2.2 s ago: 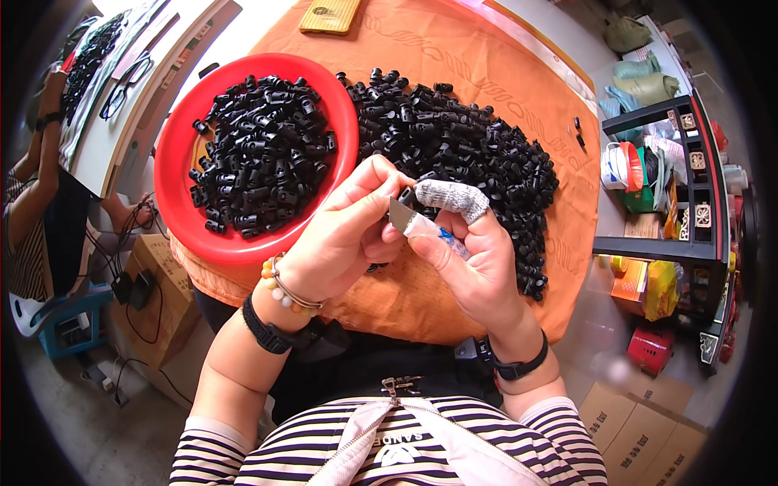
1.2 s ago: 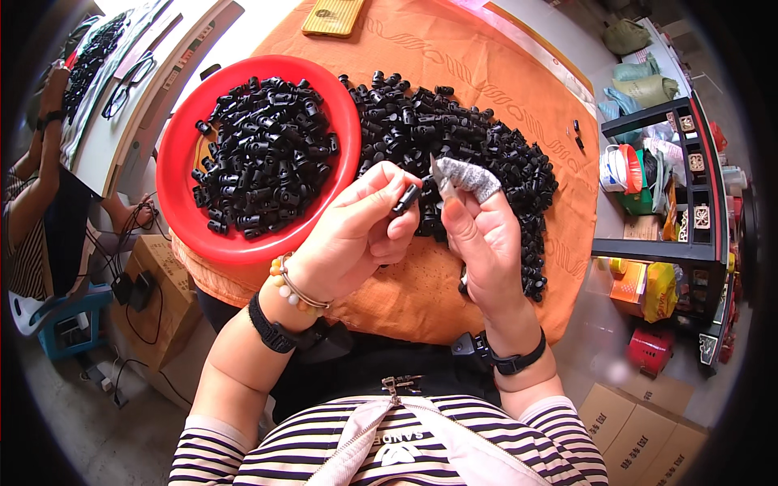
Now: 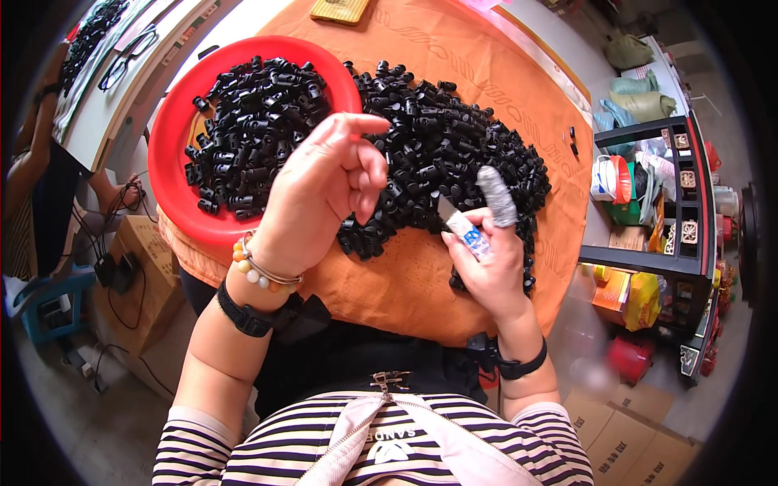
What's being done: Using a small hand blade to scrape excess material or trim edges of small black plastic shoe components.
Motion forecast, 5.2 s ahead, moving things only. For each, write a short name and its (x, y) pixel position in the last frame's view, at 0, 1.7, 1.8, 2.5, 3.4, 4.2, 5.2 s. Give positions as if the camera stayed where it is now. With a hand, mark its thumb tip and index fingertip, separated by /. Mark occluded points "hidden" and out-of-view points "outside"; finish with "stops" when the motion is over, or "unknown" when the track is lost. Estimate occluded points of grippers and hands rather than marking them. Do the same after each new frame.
small blade with taped handle: (462, 227) (419, 216) (420, 216) (419, 215) (460, 162) (459, 182) (430, 204)
small black plastic component: hidden (406, 180) (407, 180) (406, 183) (385, 173) (380, 162) hidden
left hand: (342, 124)/(385, 129) (389, 159)/(402, 166) (388, 160)/(402, 166) (389, 163)/(399, 173) (377, 151)/(393, 154) (362, 146)/(394, 138) (307, 106)/(338, 98)
right hand: (454, 235)/(468, 203) (411, 234)/(426, 176) (411, 233)/(425, 177) (415, 228)/(422, 181) (446, 180)/(463, 137) (443, 192)/(444, 148) (423, 212)/(443, 165)

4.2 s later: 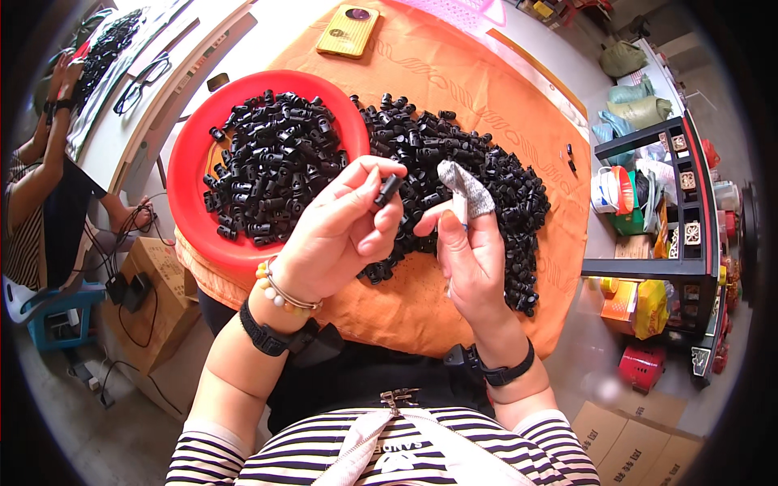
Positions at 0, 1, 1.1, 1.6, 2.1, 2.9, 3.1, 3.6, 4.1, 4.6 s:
small blade with taped handle: (459, 207) (435, 228) (443, 223) (477, 216) (434, 207) (422, 225) stops
small black plastic component: hidden hidden hidden (432, 222) (402, 191) (410, 196) stops
left hand: (371, 177)/(400, 169) (320, 141)/(347, 131) (346, 155)/(370, 147) (406, 197)/(420, 192) (392, 183)/(411, 167) (394, 184)/(412, 182) stops
right hand: (445, 216)/(445, 175) (428, 235)/(445, 191) (432, 232)/(453, 187) (455, 218)/(476, 169) (446, 229)/(446, 188) (420, 238)/(433, 198) (419, 238)/(432, 198) (420, 241)/(430, 199) (418, 240)/(425, 203) (418, 239)/(421, 204)

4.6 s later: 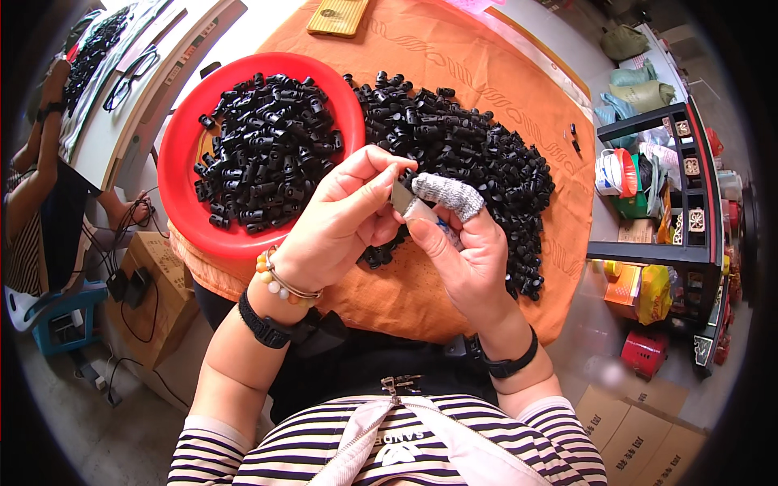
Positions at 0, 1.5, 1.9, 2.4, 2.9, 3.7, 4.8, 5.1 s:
small blade with taped handle: (419, 213) (422, 214) (443, 198) (448, 170) (434, 212) (435, 206) (456, 184) (452, 190)
small black plastic component: (407, 181) (408, 183) (403, 182) (411, 204) hidden hidden hidden hidden
small black plastic component: hidden hidden hidden hidden hidden hidden (423, 207) (403, 184)
left hand: (391, 168)/(409, 168) (390, 173)/(410, 166) (389, 170)/(410, 166) (405, 187)/(421, 177) (284, 119)/(283, 83) (358, 150)/(376, 139) (421, 193)/(432, 194) (395, 168)/(423, 176)
right hand: (418, 223)/(421, 185) (419, 226)/(421, 187) (448, 215)/(444, 176) (422, 194)/(439, 142) (417, 230)/(432, 179) (426, 220)/(435, 175) (434, 196)/(452, 149) (459, 205)/(458, 153)

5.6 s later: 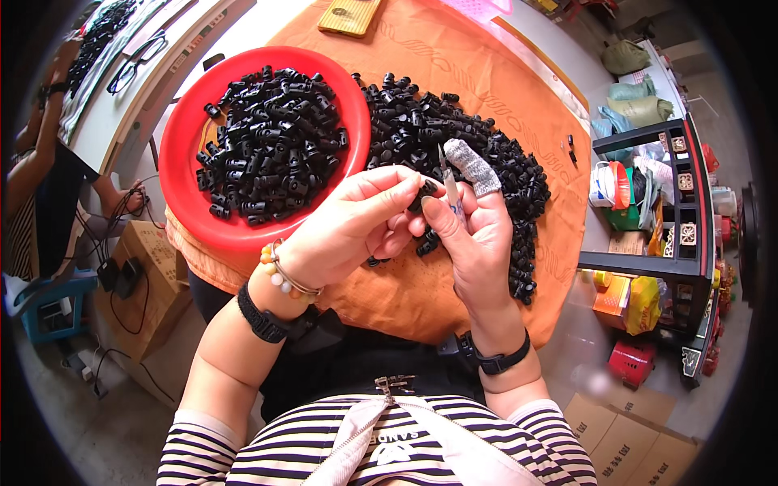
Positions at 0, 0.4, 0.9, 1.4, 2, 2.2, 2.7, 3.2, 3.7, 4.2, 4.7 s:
small blade with taped handle: (451, 188) (454, 189) (444, 203) (436, 221) (437, 224) (438, 222) (434, 223) (434, 223) (442, 217) (451, 181) (468, 186)
small black plastic component: (422, 197) (424, 189) (415, 183) (425, 183) (424, 186) (423, 186) (420, 186) (418, 190) (418, 196) (428, 218) (425, 200)
left hand: (409, 184)/(435, 191) (408, 184)/(434, 176) (401, 174)/(419, 178) (408, 187)/(426, 164) (405, 184)/(417, 170) (409, 185)/(415, 169) (405, 198)/(413, 172) (403, 198)/(415, 174) (403, 193)/(417, 175) (419, 207)/(432, 194) (408, 192)/(426, 177)
right hand: (433, 200)/(451, 151) (439, 195)/(447, 156) (441, 222)/(448, 178) (425, 237)/(441, 189) (428, 242)/(440, 188) (429, 239)/(440, 189) (428, 244)/(432, 190) (431, 242)/(432, 193) (444, 234)/(440, 189) (442, 197)/(449, 147) (467, 196)/(460, 164)

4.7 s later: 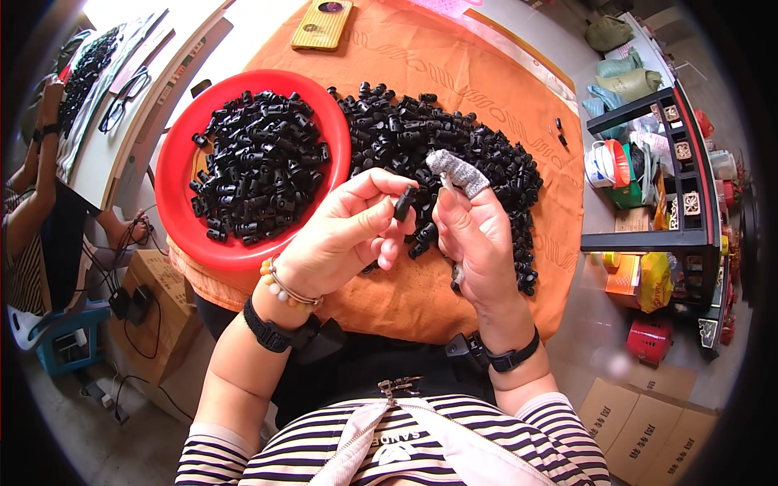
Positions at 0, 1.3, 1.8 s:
small blade with taped handle: (447, 185) (441, 221) (445, 202)
small black plastic component: hidden (418, 232) (402, 226)
left hand: (386, 198)/(405, 181) (395, 198)/(405, 203) (395, 202)/(401, 213)
right hand: (446, 195)/(438, 164) (420, 239)/(445, 164) (418, 228)/(444, 151)

